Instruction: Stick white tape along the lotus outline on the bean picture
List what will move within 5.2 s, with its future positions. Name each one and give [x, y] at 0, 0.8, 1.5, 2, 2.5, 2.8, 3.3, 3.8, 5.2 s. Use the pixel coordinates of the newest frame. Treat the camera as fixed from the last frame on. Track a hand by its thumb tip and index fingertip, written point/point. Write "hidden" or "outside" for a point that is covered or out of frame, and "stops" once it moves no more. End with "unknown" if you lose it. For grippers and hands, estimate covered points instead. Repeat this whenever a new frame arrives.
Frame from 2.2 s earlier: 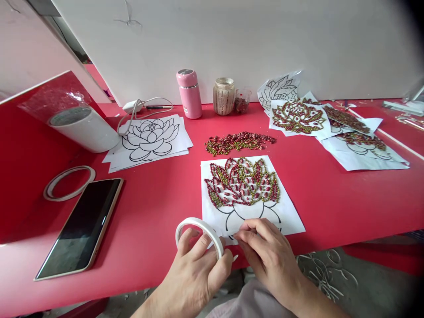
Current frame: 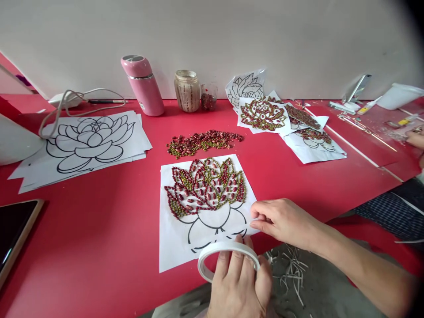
white tape roll: [229, 261] [227, 268] [228, 268] [228, 267] [228, 265] [228, 274] [231, 268] [228, 275] [229, 276]
left hand: [263, 271]/[263, 260] [258, 265]/[259, 258] [257, 257]/[259, 259] unknown
right hand: [253, 221]/[259, 224] [255, 215]/[255, 217] [260, 230]/[247, 225] [255, 237]/[252, 232] [259, 232]/[254, 238] [261, 228]/[255, 213] [258, 221]/[247, 208] [258, 228]/[251, 226] [256, 222]/[256, 228]

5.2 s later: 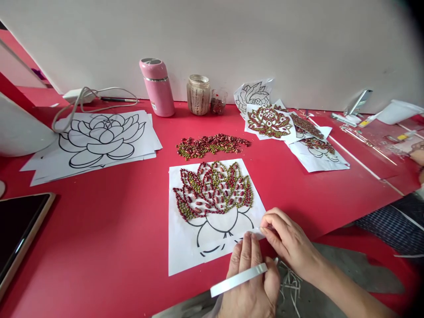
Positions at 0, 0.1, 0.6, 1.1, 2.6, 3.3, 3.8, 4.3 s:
white tape roll: [238, 280] [239, 280] [239, 280] [228, 288] [136, 305] [134, 311] outside [99, 298]
white tape backing strip: [255, 232] [255, 232] [255, 233] [250, 235] [237, 243] [187, 244] [249, 195] hidden
left hand: [266, 271]/[269, 261] [266, 270]/[269, 261] [264, 270]/[268, 261] [255, 275]/[262, 273] [180, 282]/[185, 266] [177, 288]/[184, 273] [165, 295]/[169, 288] [153, 284]/[160, 271]
right hand: [265, 227]/[265, 233] [263, 226]/[263, 233] [262, 232]/[266, 240] [261, 231]/[262, 238] [263, 227]/[253, 241] [206, 219]/[209, 244] [295, 179]/[285, 184] [324, 236]/[314, 223]

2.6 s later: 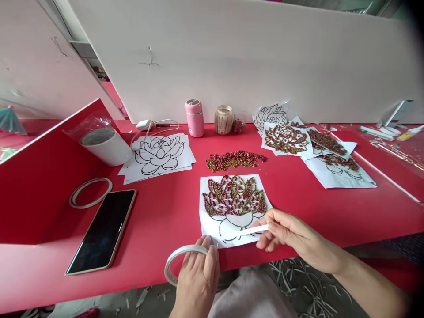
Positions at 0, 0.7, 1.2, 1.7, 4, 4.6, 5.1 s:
white tape roll: [187, 263] [186, 266] [175, 272] [171, 250] hidden hidden [177, 249]
white tape backing strip: [252, 231] [225, 220] [260, 199] hidden hidden hidden hidden
left hand: [212, 256]/[215, 247] [210, 259]/[215, 251] [202, 262]/[206, 256] [197, 251]/[201, 244] unknown
right hand: [269, 221]/[263, 232] [235, 209]/[236, 223] [290, 191]/[285, 194] [331, 244]/[323, 233] [260, 299]/[263, 309] [275, 261]/[279, 273] [273, 236]/[276, 242]

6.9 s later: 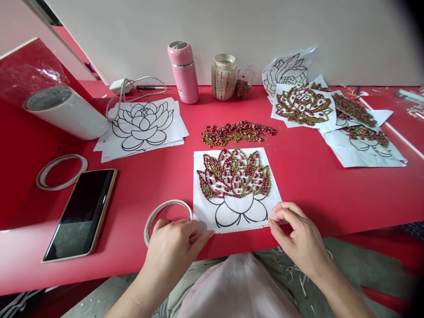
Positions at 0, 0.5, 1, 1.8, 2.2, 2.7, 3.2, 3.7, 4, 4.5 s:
right hand: [275, 220]/[277, 227] [275, 220]/[277, 227] [275, 219]/[277, 226] [273, 219]/[276, 226] [272, 219]/[276, 227] [274, 218]/[277, 227] [273, 219]/[276, 225] [273, 219]/[282, 228] [276, 218]/[279, 219] [279, 215]/[279, 213]

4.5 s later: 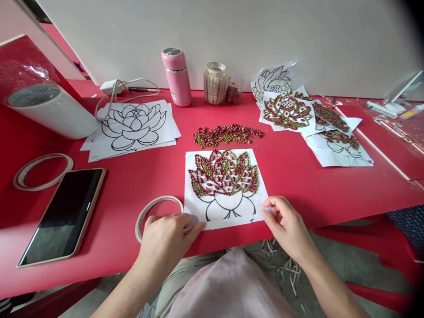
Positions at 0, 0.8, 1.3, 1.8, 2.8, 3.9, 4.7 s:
white tape roll: [160, 219] [160, 222] [160, 227] [171, 230] [171, 232] [162, 225] [159, 228]
left hand: [202, 221]/[182, 238] [200, 222]/[183, 240] [197, 227]/[186, 236] [195, 232]/[193, 248] [195, 234]/[194, 250] [196, 224]/[191, 215] [192, 221]/[187, 214]
right hand: [265, 210]/[266, 209] [215, 224]/[213, 228] [213, 222]/[213, 226] [215, 223]/[213, 226] [212, 223]/[214, 227] [214, 218]/[216, 226] [249, 194]/[244, 198]

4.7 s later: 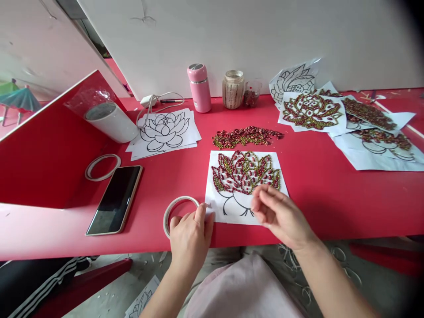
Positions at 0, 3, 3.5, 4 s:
white tape roll: [182, 217] hidden [243, 255] [230, 241]
right hand: [265, 191]/[261, 196] [285, 230]/[285, 239] [276, 219]/[277, 225] [280, 214]/[280, 219]

